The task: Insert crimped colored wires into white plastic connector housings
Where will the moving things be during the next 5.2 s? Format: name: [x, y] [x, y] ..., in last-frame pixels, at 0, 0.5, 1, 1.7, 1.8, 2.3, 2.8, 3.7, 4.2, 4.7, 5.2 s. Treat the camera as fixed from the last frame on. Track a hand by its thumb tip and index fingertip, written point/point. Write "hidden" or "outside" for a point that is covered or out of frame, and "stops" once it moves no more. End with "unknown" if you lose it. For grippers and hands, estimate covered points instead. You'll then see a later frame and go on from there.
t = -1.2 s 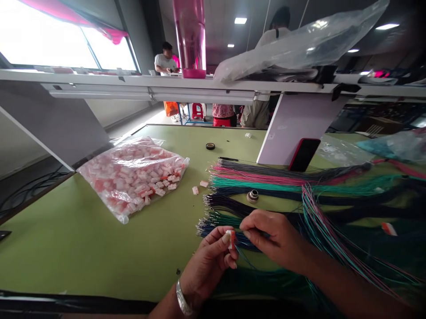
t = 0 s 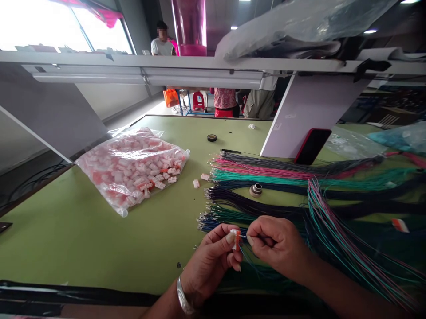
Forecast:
white and orange connector housing: [236, 239] [239, 244] [238, 243] [237, 217] [235, 212] [230, 212] [230, 213] stops
blue crimped wire: [249, 237] [256, 243] [255, 243] [259, 243] stops
pink crimped wire: hidden hidden hidden hidden hidden hidden hidden hidden hidden [269, 171] [260, 189]
left hand: [238, 237]/[238, 233] [242, 240]/[240, 239] [241, 239]/[239, 240] [241, 214]/[240, 213] [239, 209]/[238, 207] [232, 207]/[233, 208] [231, 209]/[233, 209] [232, 210]/[233, 211] stops
right hand: [255, 237]/[255, 247] [251, 239]/[254, 251] [249, 241]/[251, 250] [262, 193]/[259, 191] [271, 177]/[269, 175] [260, 172]/[258, 169] [263, 153]/[264, 156] [251, 172]/[250, 168] [255, 170]/[255, 171] [260, 169]/[264, 174] [251, 193]/[248, 197]

